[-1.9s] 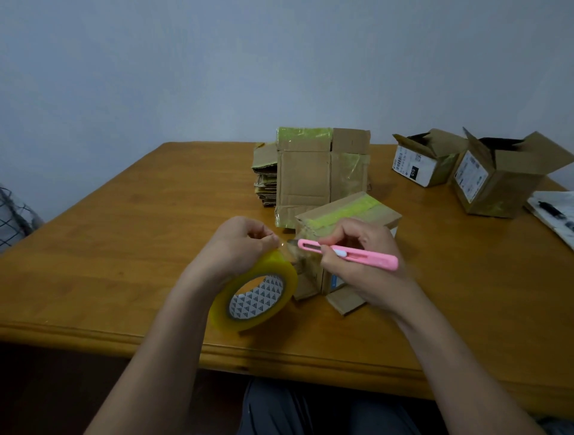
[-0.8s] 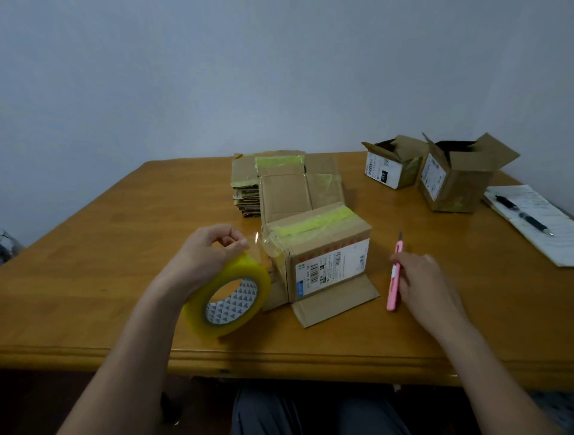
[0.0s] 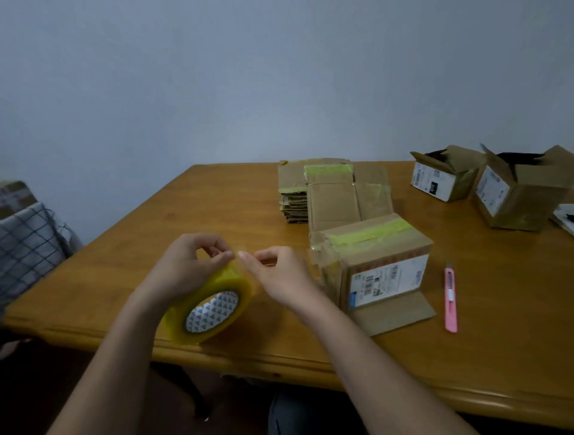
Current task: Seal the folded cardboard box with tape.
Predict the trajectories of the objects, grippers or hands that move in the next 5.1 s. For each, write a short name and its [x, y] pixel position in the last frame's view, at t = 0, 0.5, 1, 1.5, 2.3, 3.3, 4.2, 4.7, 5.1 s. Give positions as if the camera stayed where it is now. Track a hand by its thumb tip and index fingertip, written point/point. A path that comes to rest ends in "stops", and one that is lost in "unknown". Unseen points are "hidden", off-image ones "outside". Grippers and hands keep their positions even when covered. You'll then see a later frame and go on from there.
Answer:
yellow tape roll: [209, 306] [200, 295] [182, 266] [223, 256] [222, 251] stops
cardboard box with red print: [372, 268] [372, 268] [372, 268] [372, 268] [372, 268] [393, 276] [390, 277] [368, 268] [371, 267]
left hand: [235, 250]/[234, 260] [217, 271]/[189, 214] [183, 260]/[170, 233] [230, 248]/[236, 217] [271, 239]/[302, 215] [361, 265]/[378, 273] [381, 295]/[377, 268] [323, 260]/[326, 261] [353, 266]/[335, 260]
right hand: [238, 252]/[249, 255] [222, 241]/[227, 252] [219, 242]/[229, 255] [247, 264]/[256, 270] [305, 261]/[304, 256] [392, 280]/[397, 276] [398, 296]/[397, 265] [401, 237]/[407, 232] [381, 260]/[419, 254]

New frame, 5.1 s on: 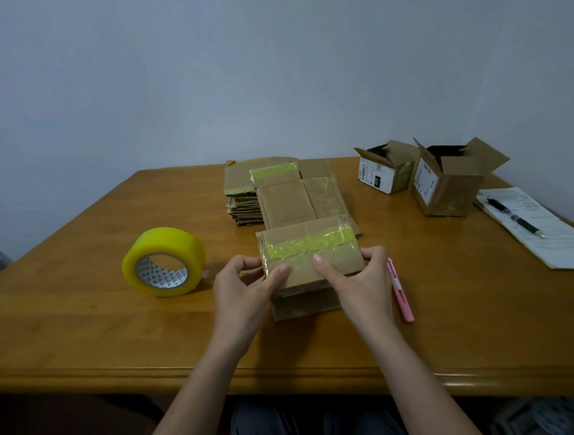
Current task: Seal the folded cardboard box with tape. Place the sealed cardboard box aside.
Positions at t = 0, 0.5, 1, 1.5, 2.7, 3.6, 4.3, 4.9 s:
cardboard box with red print: [310, 265] [307, 269] [304, 265] [304, 262] [317, 266] [475, 213] [479, 207] [479, 207]
left hand: [288, 266]/[272, 263] [275, 258]/[259, 247] [267, 249]/[264, 248] [267, 253]/[271, 250] [266, 259]/[272, 253] [362, 211]/[361, 193] [301, 216]/[296, 197] [267, 184]/[276, 195]
right hand: [316, 258]/[352, 249] [318, 252]/[343, 241] [343, 234]/[339, 249] [347, 232]/[341, 258] [365, 243]/[359, 240] [462, 239]/[502, 229] [374, 225]/[377, 208] [335, 211]/[344, 193]

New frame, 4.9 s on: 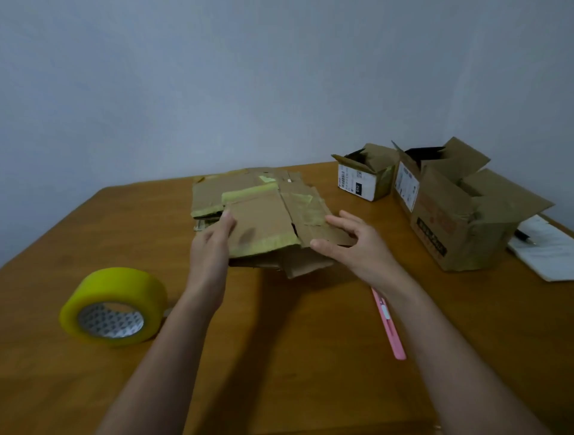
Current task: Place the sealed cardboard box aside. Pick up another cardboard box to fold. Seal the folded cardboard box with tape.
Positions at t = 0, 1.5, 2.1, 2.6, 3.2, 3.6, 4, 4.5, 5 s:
small cardboard box with 703 sticker: [280, 224] [276, 298] [280, 303] [279, 309] [281, 311] [281, 304] stops
left hand: [231, 210]/[244, 220] [230, 264]/[226, 222] [246, 279]/[248, 263] [246, 286]/[244, 273] [244, 281]/[243, 257] [232, 291]/[224, 251] [94, 282]/[91, 270] [93, 317]/[69, 288] [103, 322]/[88, 292]
right hand: [309, 240]/[320, 213] [293, 241]/[286, 194] [297, 260]/[285, 253] [308, 261]/[291, 250] [299, 257]/[305, 253] [259, 273]/[273, 271] [160, 299]/[189, 293] [164, 310]/[163, 313] [147, 327]/[161, 290]

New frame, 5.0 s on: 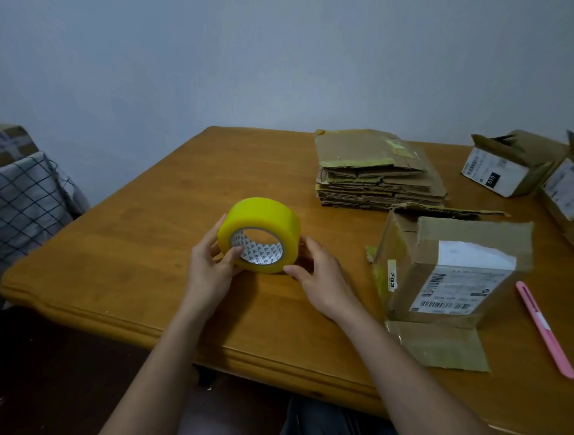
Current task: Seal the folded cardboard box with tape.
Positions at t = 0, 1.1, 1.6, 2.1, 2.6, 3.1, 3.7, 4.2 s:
yellow tape roll: [259, 235] [290, 152] [496, 90] [473, 155] [427, 182] [424, 176] [398, 169] [396, 178]
small cardboard box with 703 sticker: [448, 274] [448, 274] [448, 274] [448, 274] [450, 282] [430, 278] [413, 274] [402, 271]
left hand: [243, 246]/[232, 215] [266, 180]/[265, 161] [451, 127]/[449, 94] [459, 172]/[434, 139] [418, 198]/[400, 180] [412, 185]/[397, 171] [384, 185]/[369, 165] [380, 185]/[371, 165]
right hand: [281, 262]/[292, 232] [314, 226]/[293, 216] [528, 186]/[538, 187] [557, 210]/[560, 212] [521, 218]/[526, 220] [511, 224]/[519, 232] [489, 215]/[491, 220] [473, 227]/[474, 230]

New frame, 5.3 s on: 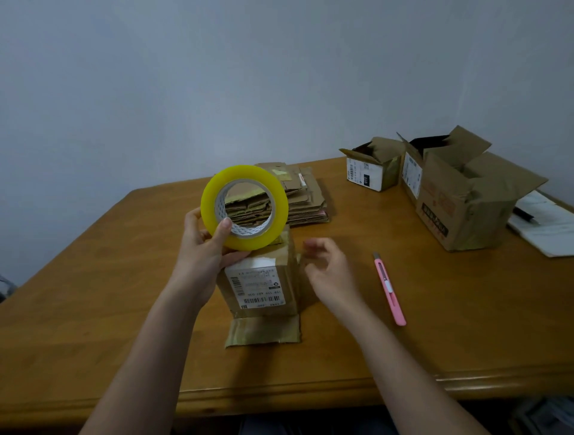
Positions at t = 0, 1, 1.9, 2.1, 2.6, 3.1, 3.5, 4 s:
yellow tape roll: [245, 207] [244, 209] [199, 223] [196, 226] [188, 252] [194, 260] [203, 282] [215, 289]
small cardboard box with 703 sticker: [260, 280] [259, 283] [275, 270] [275, 268] [273, 266] [276, 263] [285, 258] [291, 254]
left hand: [227, 216]/[218, 204] [222, 216]/[211, 201] [176, 234]/[159, 202] [177, 235]/[159, 204] [172, 262]/[153, 232] [178, 238]/[182, 229] [198, 262]/[192, 240] [223, 251]/[211, 258]
right hand: [302, 264]/[301, 242] [264, 271]/[277, 231] [269, 265]/[268, 217] [252, 269]/[257, 214] [234, 272]/[256, 215] [224, 265]/[252, 219] [245, 259]/[264, 217] [265, 257]/[268, 217]

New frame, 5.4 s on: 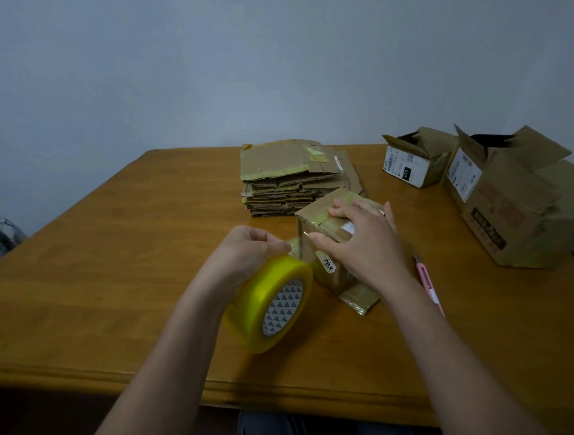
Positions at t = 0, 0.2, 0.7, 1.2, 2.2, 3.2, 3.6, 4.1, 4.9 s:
yellow tape roll: [271, 302] [273, 300] [271, 300] [268, 302] [267, 306] [263, 310] [261, 310] [263, 309] [257, 318]
pink utility knife: [430, 288] [430, 288] [430, 288] [465, 256] [387, 231] [376, 233] [365, 228] [449, 241] [420, 309]
small cardboard box with 703 sticker: [339, 242] [338, 241] [324, 239] stops
left hand: [292, 243]/[290, 252] [297, 243]/[294, 251] [298, 242]/[293, 254] [292, 245]/[289, 255] [285, 247]/[284, 253] [278, 253]/[279, 258] [273, 252]/[276, 258] [276, 248]/[280, 257] [271, 250]/[275, 261]
right hand: [310, 229]/[329, 201] [314, 231]/[326, 201] [442, 290]/[409, 277] [432, 253]/[441, 253] [341, 236]/[344, 245] [334, 231]/[344, 248] [329, 227]/[324, 228] [406, 224]/[400, 213] [273, 251]/[275, 260]

